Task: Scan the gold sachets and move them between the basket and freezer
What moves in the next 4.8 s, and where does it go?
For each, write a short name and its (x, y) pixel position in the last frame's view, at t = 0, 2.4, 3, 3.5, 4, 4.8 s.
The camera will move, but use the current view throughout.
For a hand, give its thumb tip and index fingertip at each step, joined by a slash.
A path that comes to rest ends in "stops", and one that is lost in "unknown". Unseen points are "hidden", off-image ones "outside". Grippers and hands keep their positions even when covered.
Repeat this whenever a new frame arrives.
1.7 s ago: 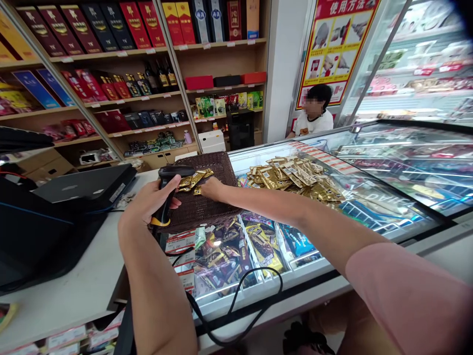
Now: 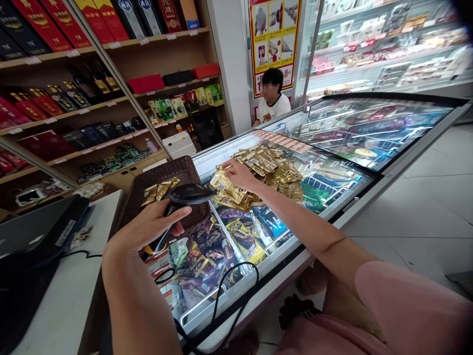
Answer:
black and yellow barcode scanner: (177, 206) (122, 217) (172, 203) (175, 201) (157, 206) (119, 227)
gold sachet: hidden (166, 188) (222, 180) (223, 183) (235, 195) hidden
left hand: (193, 208)/(182, 222) (142, 200)/(140, 214) (189, 201)/(181, 212) (196, 201)/(183, 214) (172, 199)/(168, 214) (139, 207)/(136, 222)
right hand: (228, 175)/(223, 169) (170, 194)/(173, 189) (231, 185)/(231, 178) (231, 188)/(231, 181) (242, 192)/(243, 186) (176, 204)/(178, 198)

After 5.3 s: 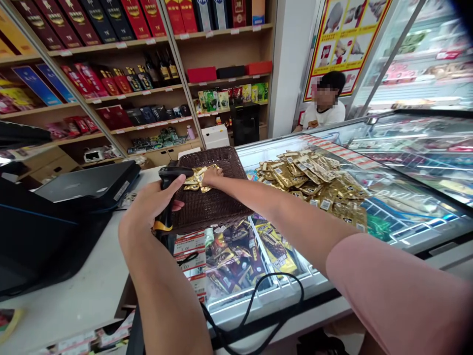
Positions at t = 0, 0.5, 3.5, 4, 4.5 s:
black and yellow barcode scanner: (168, 191) (192, 175) (166, 187) (172, 185) (202, 183)
gold sachet: (226, 175) (248, 174) hidden hidden hidden
gold sachet: hidden hidden (206, 180) (216, 186) (254, 175)
left hand: (188, 177)/(180, 192) (213, 164)/(203, 180) (184, 173)/(178, 187) (192, 171)/(184, 186) (219, 182)/(208, 195)

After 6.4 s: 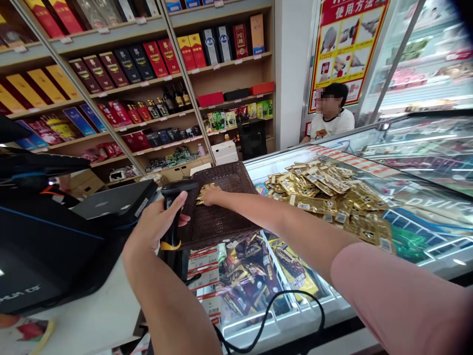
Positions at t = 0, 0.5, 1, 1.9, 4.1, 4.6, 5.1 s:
black and yellow barcode scanner: (173, 205) (176, 206) (183, 203) (250, 192) (186, 209) (211, 188) (233, 191)
gold sachet: (206, 193) (211, 194) (217, 196) (284, 169) hidden hidden hidden
gold sachet: (205, 195) (205, 195) (205, 195) (205, 195) hidden (255, 176) hidden
left hand: (189, 194)/(184, 205) (193, 194)/(190, 205) (201, 193)/(196, 204) (267, 196)/(252, 206) (204, 195)/(197, 208) (228, 180)/(219, 191) (251, 188)/(237, 201)

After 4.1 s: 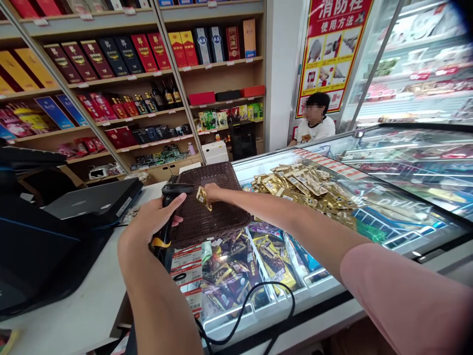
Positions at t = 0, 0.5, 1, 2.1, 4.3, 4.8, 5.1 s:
black and yellow barcode scanner: (169, 208) (194, 188) (215, 191) (242, 191) (179, 324) (186, 333) (245, 276)
gold sachet: hidden (239, 178) hidden (279, 185) hidden hidden hidden
left hand: (188, 195)/(181, 208) (210, 180)/(202, 191) (232, 188)/(220, 200) (259, 196)/(242, 212) (144, 318)/(181, 299) (151, 326)/(187, 298) (256, 303)/(257, 260)

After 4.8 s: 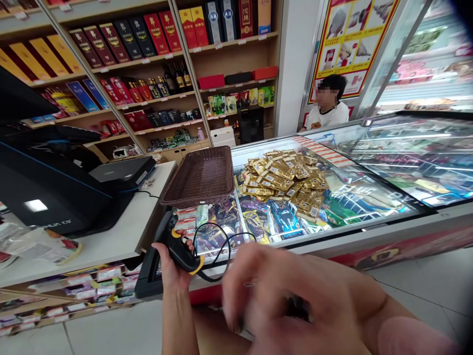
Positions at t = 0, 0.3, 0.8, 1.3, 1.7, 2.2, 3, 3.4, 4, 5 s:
black and yellow barcode scanner: (176, 248) (213, 218) (309, 173) (318, 140) (306, 155) (309, 157) (384, 146) (336, 150) (308, 155) (275, 172)
brown wicker basket: (200, 175) (200, 175) (200, 174) (202, 170) (211, 167) stops
gold sachet: hidden hidden hidden hidden hidden hidden hidden hidden (276, 156) (250, 147)
left hand: (155, 239)/(178, 231) (213, 228)/(225, 213) (210, 200)/(207, 196) (213, 191)/(208, 190) (251, 171)/(249, 171) (261, 185)/(261, 183) (86, 252)/(87, 252) (168, 212)/(171, 207) (269, 159)/(264, 163) (231, 153)/(233, 153)
right hand: (250, 316)/(219, 288) (221, 246)/(221, 215) (301, 188)/(299, 187) (312, 146)/(306, 139) (300, 158)/(295, 154) (304, 159)/(299, 156) (326, 152)/(322, 152) (338, 148)/(327, 146) (303, 157)/(299, 154) (269, 171)/(268, 176)

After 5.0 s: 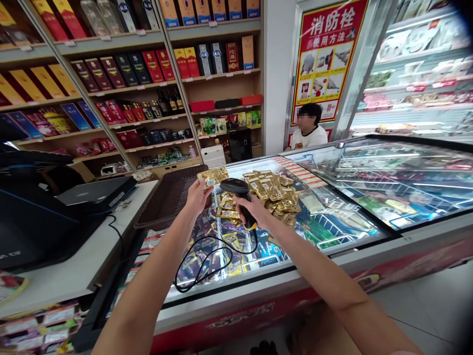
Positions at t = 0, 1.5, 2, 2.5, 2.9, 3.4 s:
black and yellow barcode scanner: (241, 199) (222, 208) (228, 204) (241, 192) (257, 184) (255, 185)
gold sachet: (213, 177) (195, 188) (188, 192) (181, 197) (175, 201) (175, 201)
left hand: (205, 178)/(208, 177) (187, 191)/(190, 189) unknown
right hand: (233, 199)/(235, 204) (212, 212)/(223, 220) (219, 203)/(221, 206) (236, 190)/(231, 192) (256, 182)/(246, 183) (252, 182)/(245, 182)

